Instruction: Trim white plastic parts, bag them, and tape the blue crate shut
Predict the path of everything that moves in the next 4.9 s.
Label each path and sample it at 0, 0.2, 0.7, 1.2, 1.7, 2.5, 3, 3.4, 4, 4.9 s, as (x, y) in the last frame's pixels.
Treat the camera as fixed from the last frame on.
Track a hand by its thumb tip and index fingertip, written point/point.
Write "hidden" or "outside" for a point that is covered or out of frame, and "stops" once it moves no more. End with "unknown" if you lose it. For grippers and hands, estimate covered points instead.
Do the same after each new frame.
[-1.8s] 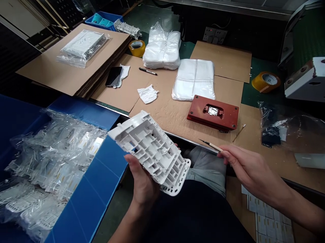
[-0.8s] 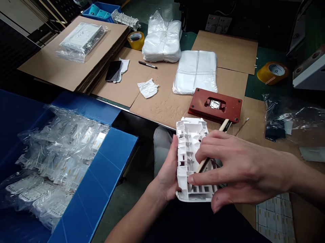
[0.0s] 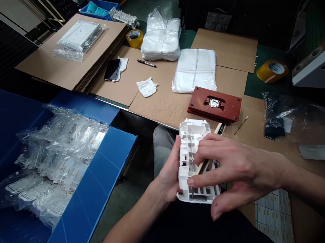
white ribbed plastic part: (193, 162) (193, 162) (192, 160) (181, 147) (159, 134) (155, 137) (155, 136) (154, 136) (153, 133) hidden
cream-handled trimming knife: (210, 148) (210, 148) (210, 147) (212, 135) (216, 142) (209, 151) (210, 151) (207, 153) (220, 158) (252, 114)
left hand: (182, 137)/(210, 142) (181, 136)/(209, 141) (181, 135)/(209, 142) (170, 136)/(177, 130) (171, 135)/(155, 123) (175, 139)/(152, 123) (175, 140)/(152, 123) (175, 138)/(152, 123) (163, 134)/(145, 119) unknown
right hand: (215, 218)/(192, 191) (213, 214)/(192, 189) (209, 207)/(194, 185) (209, 138)/(204, 125) (212, 146)/(211, 134) (202, 155)/(203, 139) (201, 153)/(203, 139) (194, 163)/(201, 142) (207, 155)/(206, 149) (218, 147)/(206, 131)

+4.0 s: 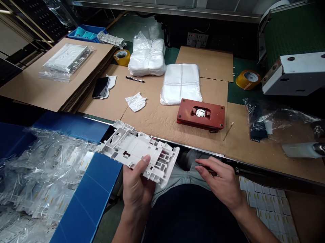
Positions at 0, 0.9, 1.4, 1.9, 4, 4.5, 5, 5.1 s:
white ribbed plastic part: (141, 153) hidden hidden hidden (228, 173) (214, 176) (204, 184) (204, 184)
cream-handled trimming knife: (209, 170) (226, 129) (224, 129) (218, 146) hidden hidden (235, 179) (234, 180)
right hand: (196, 169)/(195, 162) (201, 163)/(189, 147) (200, 166)/(192, 150) (201, 163)/(197, 153) unknown

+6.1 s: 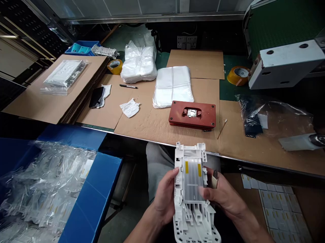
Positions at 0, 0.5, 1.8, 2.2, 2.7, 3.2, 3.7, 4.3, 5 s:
white ribbed plastic part: (193, 192) (194, 191) (190, 185) (192, 182) (188, 180) (188, 183) (189, 184) (187, 188) (176, 183)
cream-handled trimming knife: (214, 181) (214, 180) (209, 189) (209, 192) (205, 187) hidden hidden (207, 179) (246, 159)
translucent cover with yellow strips: (193, 180) (194, 179) (191, 181) (193, 180) (189, 176) (188, 176) (189, 177) (187, 180) (173, 174)
left hand: (182, 168)/(196, 168) (182, 167)/(196, 168) (198, 195)/(178, 159) (198, 194)/(181, 158) (197, 190)/(185, 165) (198, 195)/(187, 172) (199, 196)/(189, 173) (196, 199)/(186, 174) (179, 175)/(177, 166)
right hand: (202, 192)/(192, 170) (203, 191)/(192, 170) (193, 191)/(189, 177) (195, 188)/(192, 175) (193, 185)/(190, 171) (193, 188)/(189, 175) (194, 188)/(191, 174) (192, 175)/(189, 167) (219, 148)/(212, 145)

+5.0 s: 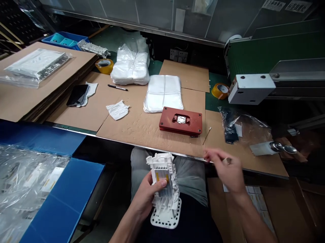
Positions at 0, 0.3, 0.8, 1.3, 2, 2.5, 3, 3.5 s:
white ribbed plastic part: (165, 189) (162, 188) (168, 187) (174, 188) (168, 181) (160, 172) (167, 182) (168, 182)
cream-handled trimming knife: (227, 162) (219, 150) (203, 159) (203, 181) (202, 196) (208, 189) (197, 192) (196, 191)
translucent cover with yellow strips: (162, 180) (158, 179) (165, 180) (174, 185) (168, 173) hidden hidden hidden
black square gasket sticker: hidden hidden (186, 155) (188, 162) (170, 185) (180, 188) (170, 181) (171, 180)
left hand: (168, 180)/(166, 171) (164, 176)/(162, 168) (171, 186)/(170, 173) (182, 189)/(176, 171) (175, 176)/(168, 164) (169, 173)/(162, 164) (169, 180)/(166, 179) (170, 180)/(167, 179)
right hand: (205, 153)/(199, 151) (200, 142)/(195, 140) (192, 155)/(192, 157) (193, 165)/(193, 161) (183, 188)/(177, 185) (187, 186)/(191, 197) (180, 182)/(183, 194) (179, 180)/(182, 191)

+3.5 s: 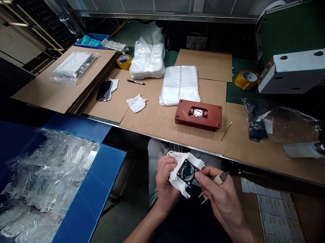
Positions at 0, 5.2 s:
white ribbed plastic part: (184, 172) (208, 88)
cream-handled trimming knife: (214, 185) (240, 147)
right hand: (196, 172)/(198, 183) (175, 82)/(184, 88)

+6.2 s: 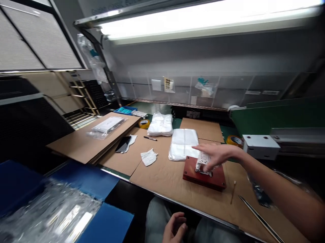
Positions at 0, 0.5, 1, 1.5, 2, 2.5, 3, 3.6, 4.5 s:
white ribbed plastic part: (204, 163) (160, 191) outside outside outside outside outside (151, 242) outside
black square gasket sticker: hidden hidden hidden (145, 222) (140, 214) hidden hidden hidden (175, 214)
clear plastic bag: hidden hidden hidden hidden hidden (186, 148) (185, 146) (177, 170) (197, 197)
left hand: (185, 221)/(185, 215) (164, 179)/(175, 174) outside/(162, 227) outside/(166, 232) outside/(160, 219) outside/(159, 217) outside/(155, 220) (164, 225)/(164, 203) outside/(188, 228)
right hand: (202, 169)/(191, 148) (185, 174)/(175, 166) (180, 155)/(181, 154) (179, 152)/(181, 150) (177, 152)/(179, 152) (180, 145)/(182, 145) (181, 139)/(182, 138) (175, 177)/(177, 175) (193, 225)/(192, 219)

